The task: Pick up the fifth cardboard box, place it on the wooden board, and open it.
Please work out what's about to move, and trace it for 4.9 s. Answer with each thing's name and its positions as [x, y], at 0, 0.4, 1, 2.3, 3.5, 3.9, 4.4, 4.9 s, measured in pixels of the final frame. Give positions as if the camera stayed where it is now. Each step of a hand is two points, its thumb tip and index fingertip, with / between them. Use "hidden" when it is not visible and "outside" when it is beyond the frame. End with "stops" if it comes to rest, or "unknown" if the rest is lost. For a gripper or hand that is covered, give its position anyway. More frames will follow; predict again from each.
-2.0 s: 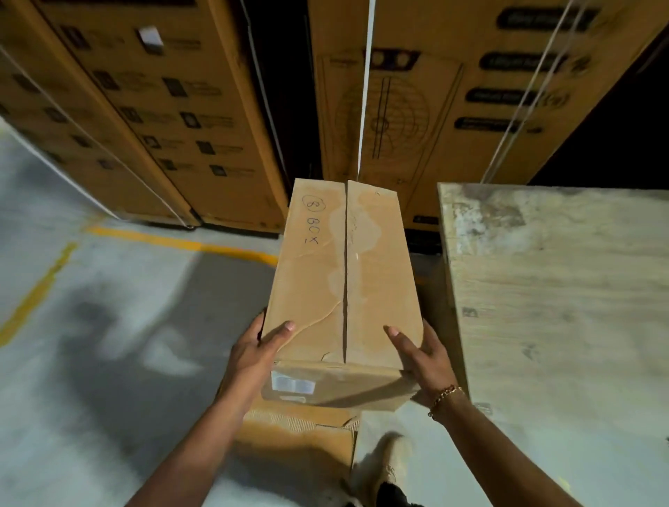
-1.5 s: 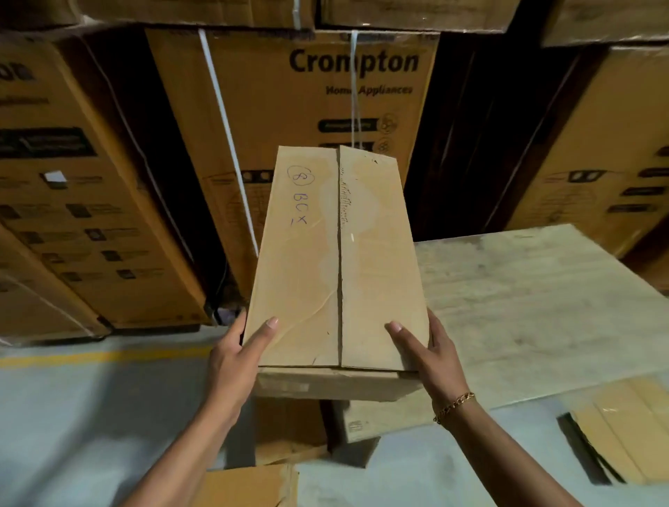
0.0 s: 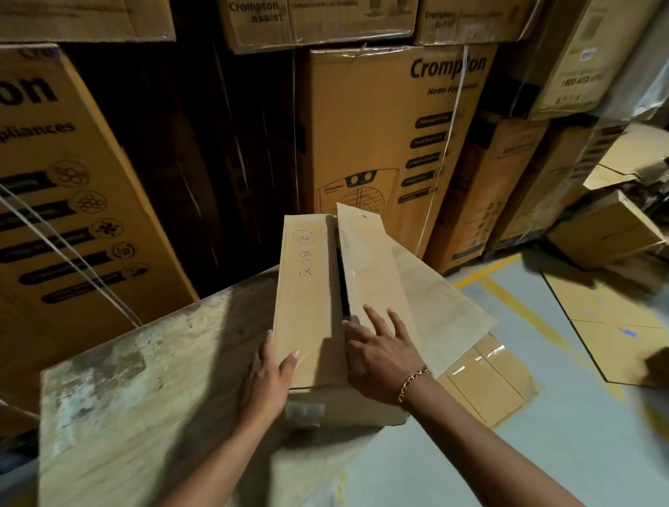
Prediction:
tan cardboard box with Mi logo and hazard label: [340, 314] [376, 315] [339, 316] [349, 334] [342, 315] [347, 313] [344, 301] [348, 309]
left hand: [298, 350]/[271, 334] [352, 367]/[341, 321] [267, 336]/[254, 349] [303, 414]/[278, 341] [285, 290]/[274, 266] stops
right hand: [344, 373]/[343, 338] [449, 355]/[463, 331] [420, 344]/[414, 356] [417, 361]/[429, 339] [388, 381]/[421, 315] [360, 269]/[359, 245] [365, 232]/[364, 207] [365, 224]/[370, 216]

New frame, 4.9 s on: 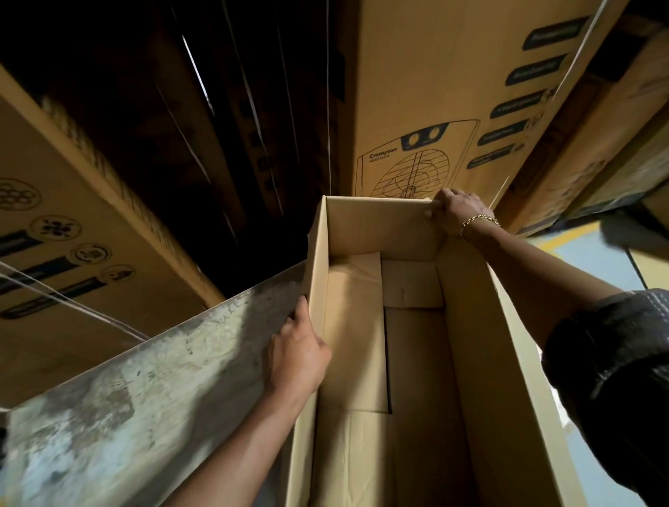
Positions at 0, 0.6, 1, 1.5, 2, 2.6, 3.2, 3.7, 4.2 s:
tan cardboard box with Mi logo and hazard label: [408, 361] [415, 390] [471, 492] [432, 492] outside outside outside outside outside
left hand: [310, 334]/[299, 295] [322, 377]/[288, 332] outside/[316, 498] outside outside outside outside/[153, 506] outside/[343, 471] outside
right hand: [433, 216]/[439, 202] [528, 477]/[556, 407] outside outside outside outside outside/[410, 492] outside/[410, 473] outside/[448, 497]

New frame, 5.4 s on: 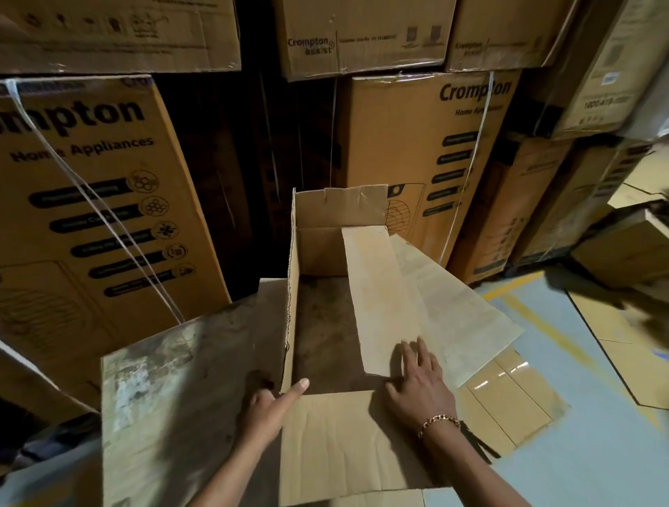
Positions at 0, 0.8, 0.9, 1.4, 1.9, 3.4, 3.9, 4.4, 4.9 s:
tan cardboard box with Mi logo and hazard label: [355, 340] [306, 313] [290, 314] [332, 329] [324, 326] [345, 334] [342, 374] [344, 366] [426, 380]
left hand: [305, 375]/[278, 394] [277, 313]/[284, 334] [301, 320]/[297, 330] [430, 384]/[394, 322] [299, 417]/[298, 345] [238, 422]/[276, 380] outside/[273, 475] [258, 423]/[237, 446] [332, 430]/[320, 466]
right hand: [383, 379]/[405, 337] [387, 355]/[387, 347] [400, 375]/[392, 368] [489, 335]/[451, 339] [404, 381]/[400, 331] [465, 381]/[428, 358] [430, 503]/[407, 463] [442, 430]/[457, 438] [550, 423]/[560, 461]

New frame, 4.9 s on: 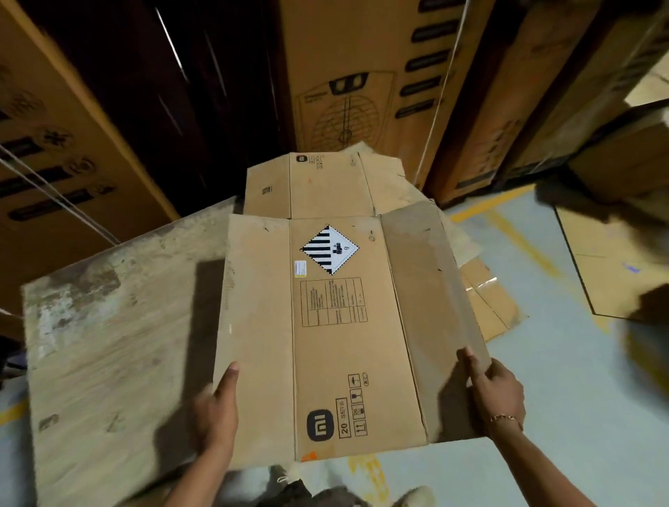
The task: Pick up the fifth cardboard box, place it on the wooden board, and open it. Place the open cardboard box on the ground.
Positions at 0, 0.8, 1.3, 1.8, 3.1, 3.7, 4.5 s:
tan cardboard box with Mi logo and hazard label: [345, 308] [642, 232] [633, 239] [568, 257] [457, 277] [546, 241] hidden
left hand: [233, 361]/[232, 390] [524, 266]/[494, 277] [549, 274]/[534, 285] [520, 299]/[506, 310] [450, 328]/[435, 334] [544, 266]/[516, 257] [410, 453]/[346, 458]
right hand: [471, 348]/[476, 381] outside outside [636, 252]/[648, 270] [510, 296]/[517, 295] [569, 247]/[562, 239] [454, 307]/[431, 279]

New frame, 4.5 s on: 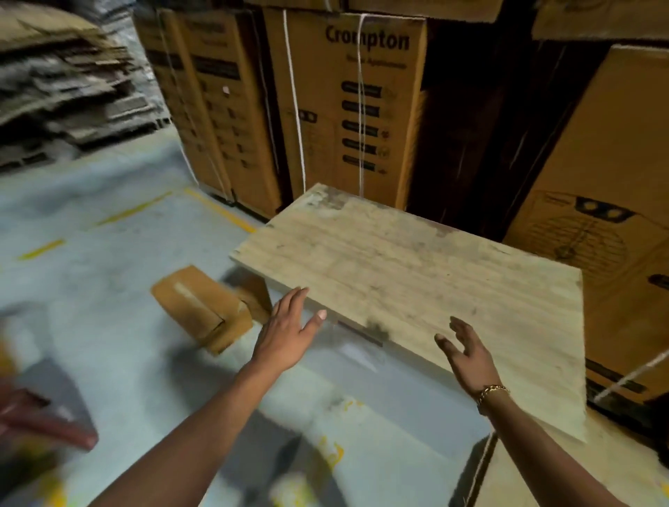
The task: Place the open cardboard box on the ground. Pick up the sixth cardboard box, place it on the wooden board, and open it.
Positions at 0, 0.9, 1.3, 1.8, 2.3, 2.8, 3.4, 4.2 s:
long orange-brown cardboard box with torn seam: [201, 308] [201, 308] [201, 308] [201, 308] [211, 319] [190, 294] [216, 192] [349, 233]
left hand: [322, 312]/[306, 286] [154, 250]/[147, 257] [150, 250]/[147, 256] [157, 273]/[155, 282] [188, 307]/[182, 320] [151, 265]/[146, 274] [154, 136]/[162, 147] [311, 175]/[319, 179]
right hand: [437, 336]/[450, 317] [216, 231]/[217, 227] [186, 244]/[192, 241] [192, 265]/[202, 266] [213, 290]/[224, 291] [186, 254]/[193, 256] [194, 148]/[211, 146] [328, 197]/[352, 203]

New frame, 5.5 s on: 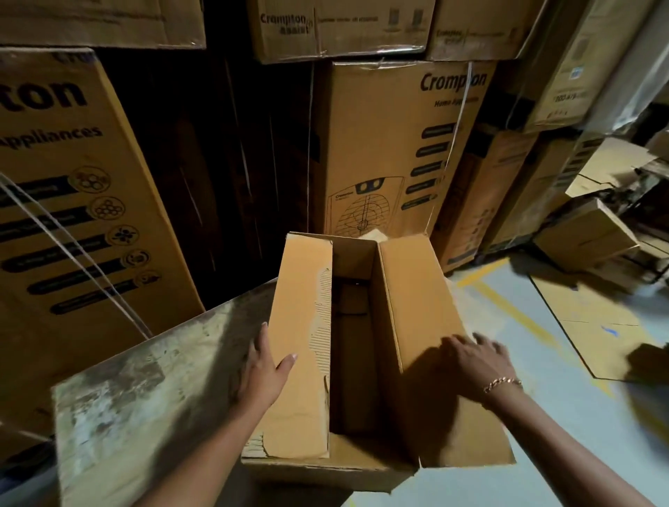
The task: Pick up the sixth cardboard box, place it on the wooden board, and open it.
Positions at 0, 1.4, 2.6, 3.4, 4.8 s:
long orange-brown cardboard box with torn seam: [350, 361] [364, 351] [360, 348] [344, 302] [361, 358]
left hand: [296, 352]/[262, 324] [292, 372]/[279, 380] [314, 327]/[278, 298] [287, 307]/[281, 291] [314, 446]/[290, 432]
right hand: [429, 360]/[440, 341] [375, 352]/[392, 356] [375, 345]/[382, 308] [343, 236]/[347, 231] [445, 418]/[433, 380]

